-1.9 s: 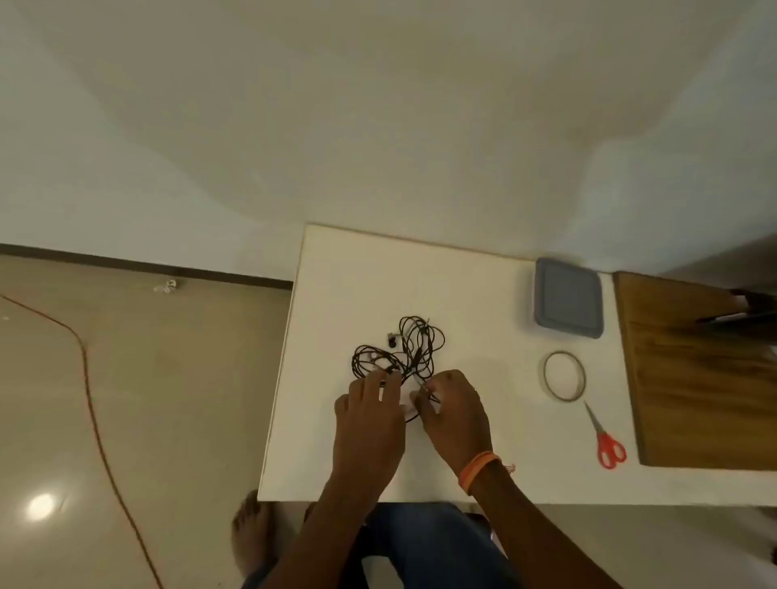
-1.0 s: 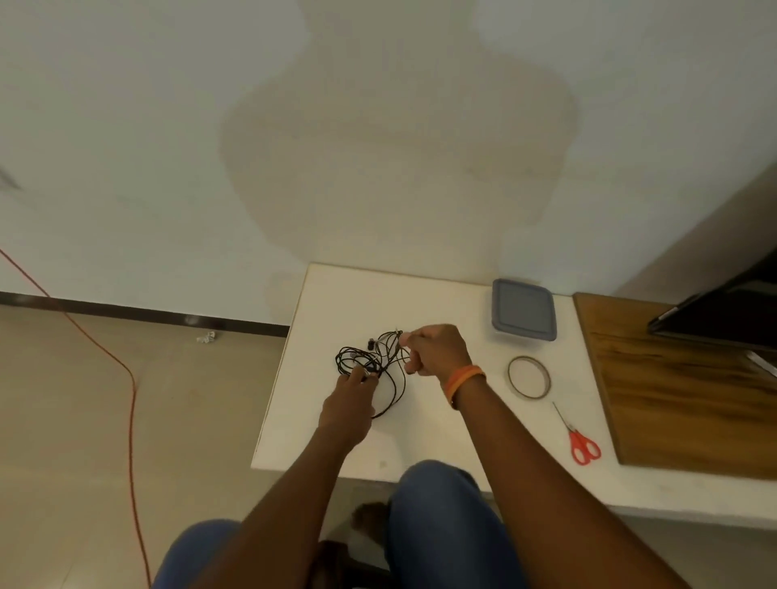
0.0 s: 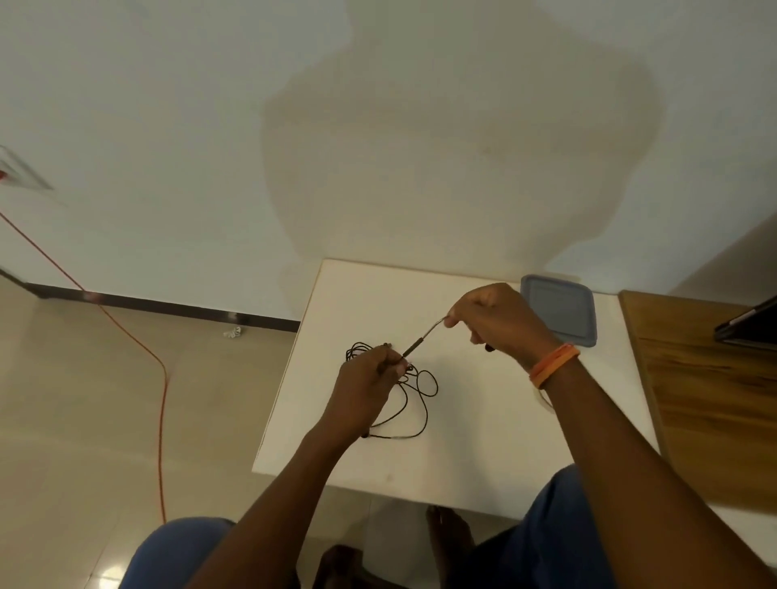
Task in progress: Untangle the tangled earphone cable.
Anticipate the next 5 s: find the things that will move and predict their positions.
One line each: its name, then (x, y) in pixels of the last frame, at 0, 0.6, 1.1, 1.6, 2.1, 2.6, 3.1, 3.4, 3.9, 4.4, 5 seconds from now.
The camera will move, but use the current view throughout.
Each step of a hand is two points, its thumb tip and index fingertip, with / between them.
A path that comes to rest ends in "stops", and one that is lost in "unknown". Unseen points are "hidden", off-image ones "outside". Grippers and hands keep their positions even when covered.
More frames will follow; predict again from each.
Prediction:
black wired earphones: (403, 376) (396, 373) (390, 360) (389, 346) (389, 354) (397, 340) (391, 346) (378, 345) (387, 332) (391, 355) (399, 360)
left hand: (402, 366)/(408, 366) (405, 345)/(410, 345) (393, 367)/(398, 349) (395, 314)/(400, 323) (398, 322)/(394, 316) (384, 312)/(393, 321) (398, 317)/(414, 313) (380, 296)/(393, 289) (340, 287)/(387, 294) (376, 318)/(389, 305) (394, 316)/(407, 317)
right hand: (457, 310)/(447, 324) (407, 337)/(401, 336) (450, 277)/(430, 282) (386, 313)/(393, 300) (392, 285)/(392, 290) (443, 239)/(438, 263) (401, 258)/(408, 280) (374, 323)/(381, 320) (403, 272)/(396, 286) (448, 350)/(401, 328) (393, 316)/(392, 312)

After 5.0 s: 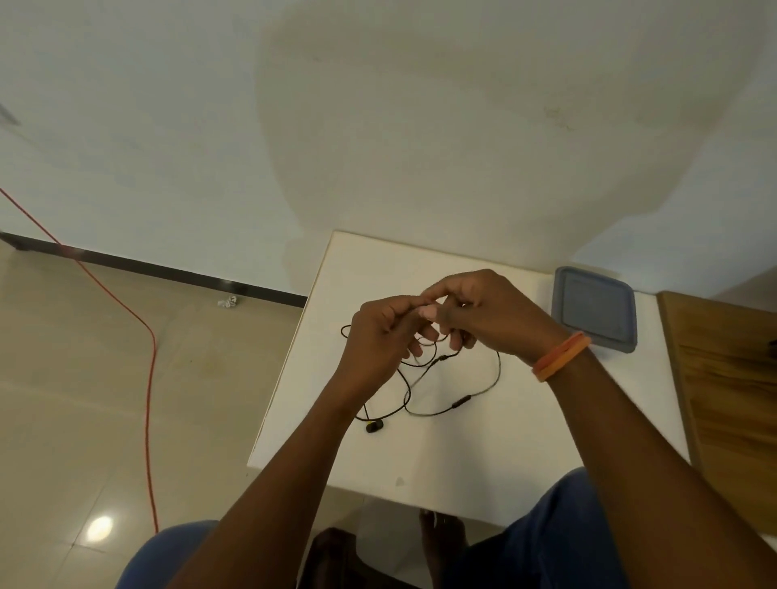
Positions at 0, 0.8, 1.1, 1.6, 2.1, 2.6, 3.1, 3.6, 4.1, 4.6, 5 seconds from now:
black wired earphones: (425, 359) (438, 361) (441, 366) (431, 352) (429, 342) (436, 347) (432, 348) (432, 346) (423, 351) (427, 348) (428, 343)
left hand: (422, 308)/(437, 310) (409, 324)/(419, 313) (421, 329)/(430, 310) (411, 321)/(409, 305) (352, 308)/(359, 306) (365, 321)/(372, 296) (415, 301)/(418, 293) (405, 307)/(428, 305) (405, 307)/(409, 311) (402, 327)/(414, 323) (406, 314)/(418, 302)
right hand: (423, 309)/(421, 303) (481, 322)/(492, 327) (435, 340)/(445, 329) (445, 292)/(450, 290) (478, 256)/(470, 261) (460, 262)/(449, 269) (448, 266)/(437, 273) (486, 249)/(479, 263) (452, 266)/(445, 272) (437, 265)/(447, 271) (464, 261)/(478, 273)

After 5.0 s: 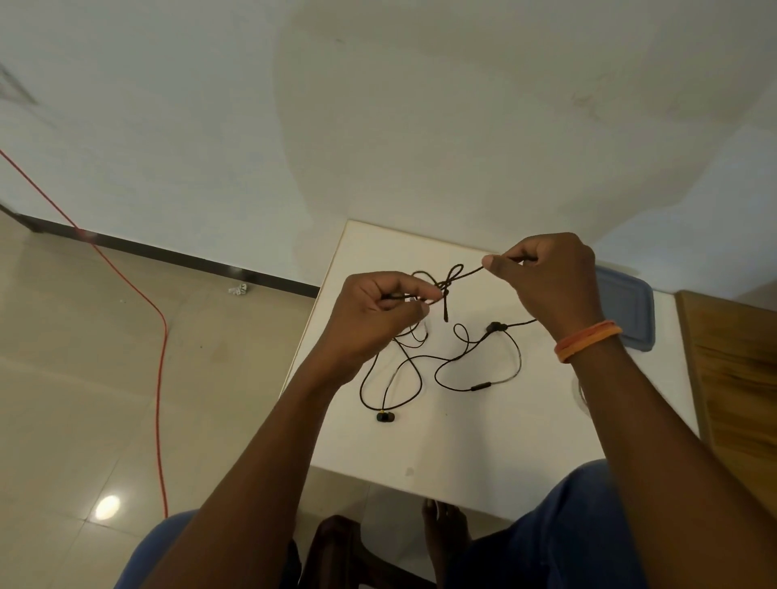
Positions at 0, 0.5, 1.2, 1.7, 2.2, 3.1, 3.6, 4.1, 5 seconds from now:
black wired earphones: (446, 334) (451, 336) (455, 336) (463, 335) (512, 398) (450, 407) (470, 386) (460, 379) (470, 378)
left hand: (425, 304)/(438, 292) (396, 304)/(385, 321) (403, 291)/(418, 310) (403, 271)/(412, 270) (432, 344)/(429, 351) (383, 307)/(384, 333) (430, 375)/(417, 355) (416, 301)/(432, 319) (441, 342)/(460, 365)
right hand: (485, 252)/(498, 265) (533, 222)/(536, 243) (565, 245)/(557, 249) (568, 245)/(574, 270) (599, 322)/(613, 355) (460, 320)/(430, 368) (557, 262)/(546, 277) (487, 312)/(486, 321) (489, 290)/(485, 297)

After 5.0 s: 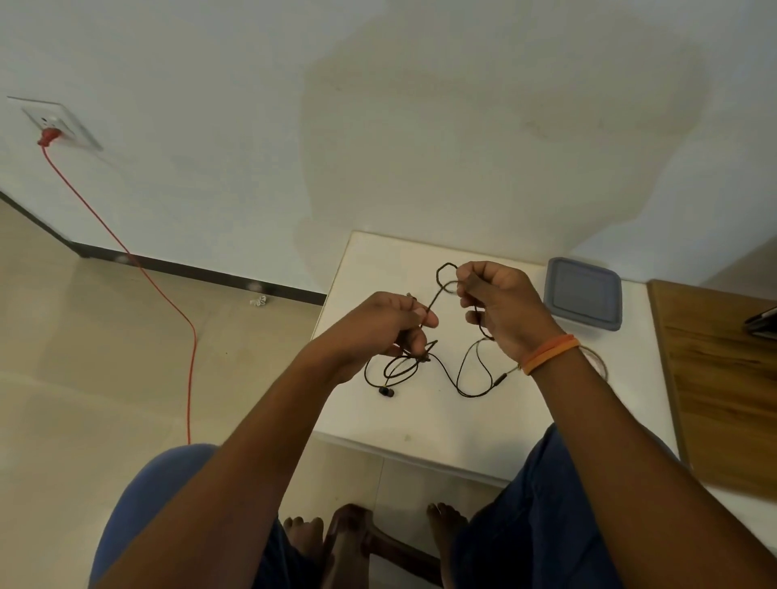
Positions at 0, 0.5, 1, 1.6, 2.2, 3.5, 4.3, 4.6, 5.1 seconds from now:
black wired earphones: (443, 340) (433, 340) (424, 341) (431, 349) (431, 351) (425, 353) (419, 346) (421, 347) (433, 349)
left hand: (419, 312)/(434, 328) (346, 273)/(359, 273) (349, 268)/(360, 271) (402, 282)/(413, 304) (413, 286)/(421, 310) (413, 356)/(417, 328) (397, 305)/(393, 278) (407, 298)/(412, 279) (420, 332)/(444, 311)
right hand: (457, 271)/(454, 277) (454, 297)/(454, 295) (466, 310)/(468, 307) (453, 339)/(453, 317) (448, 282)/(434, 282) (423, 321)/(426, 317) (442, 361)/(436, 340) (414, 304)/(397, 308) (430, 300)/(425, 312)

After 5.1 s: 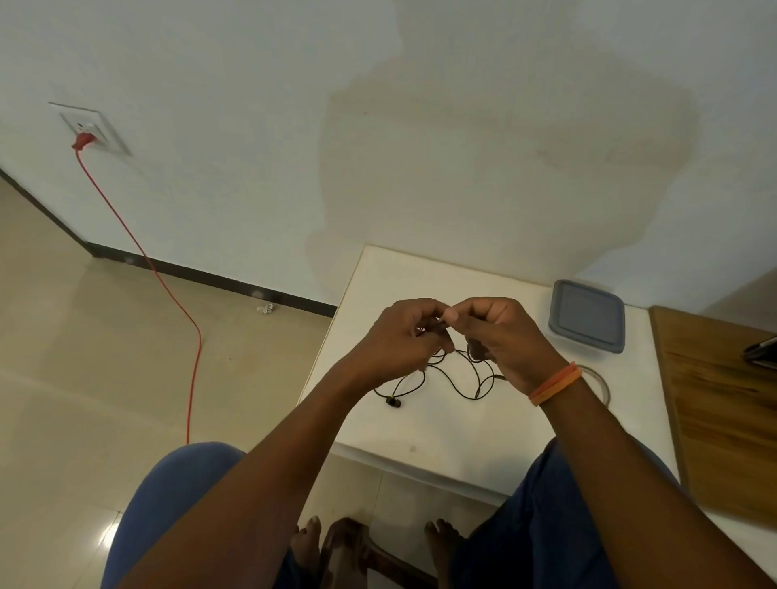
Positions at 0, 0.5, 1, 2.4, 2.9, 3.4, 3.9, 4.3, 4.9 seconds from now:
black wired earphones: (447, 359) (460, 363) (463, 361) (450, 371) (442, 373) (440, 371) (443, 370) (445, 374) (443, 362)
left hand: (435, 342)/(458, 324) (437, 349)/(465, 323) (473, 345)/(471, 390) (368, 381)/(373, 388) (422, 327)/(426, 341) (369, 334)/(378, 337) (366, 373)/(375, 370) (430, 342)/(437, 347) (388, 302)/(397, 308)
right hand: (447, 311)/(440, 323) (438, 328)/(433, 334) (455, 324)/(446, 316) (448, 343)/(448, 346) (425, 354)/(433, 359) (447, 344)/(450, 349) (459, 341)/(459, 346) (444, 345)/(447, 349) (472, 307)/(452, 318)

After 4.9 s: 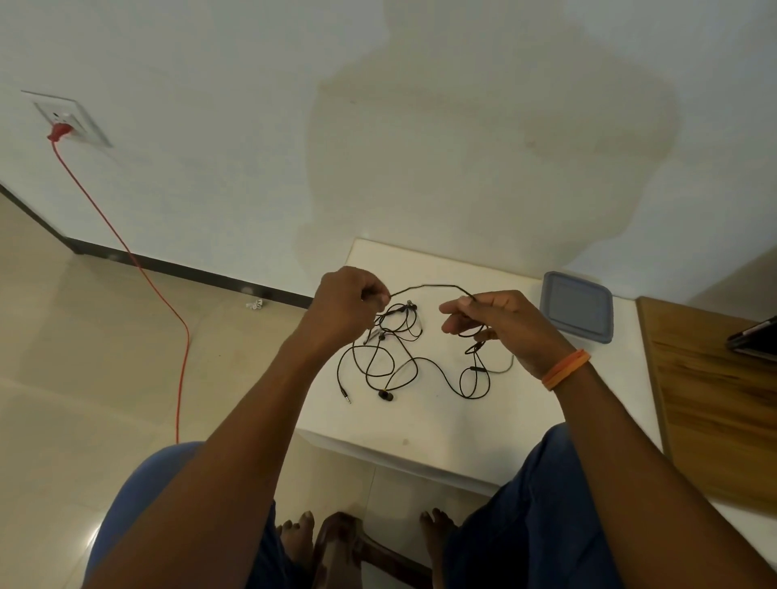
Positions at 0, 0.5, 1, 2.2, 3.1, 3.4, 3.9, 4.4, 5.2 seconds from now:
black wired earphones: (435, 355) (437, 355) (443, 352) (440, 353) (438, 350) (438, 353) (439, 352) (436, 353) (475, 293)
left hand: (378, 295)/(387, 301) (337, 292)/(351, 293) (420, 305)/(422, 303) (341, 318)/(353, 316) (353, 300)/(368, 292) (332, 308)/(348, 311) (348, 316)/(363, 303) (445, 311)/(451, 318) (401, 292)/(408, 304)
right hand: (463, 299)/(443, 311) (477, 310)/(463, 329) (467, 297)/(453, 307) (489, 297)/(472, 306) (474, 298)/(463, 308) (468, 321)/(461, 325) (468, 314)/(460, 308) (452, 319)/(454, 309) (545, 272)/(548, 267)

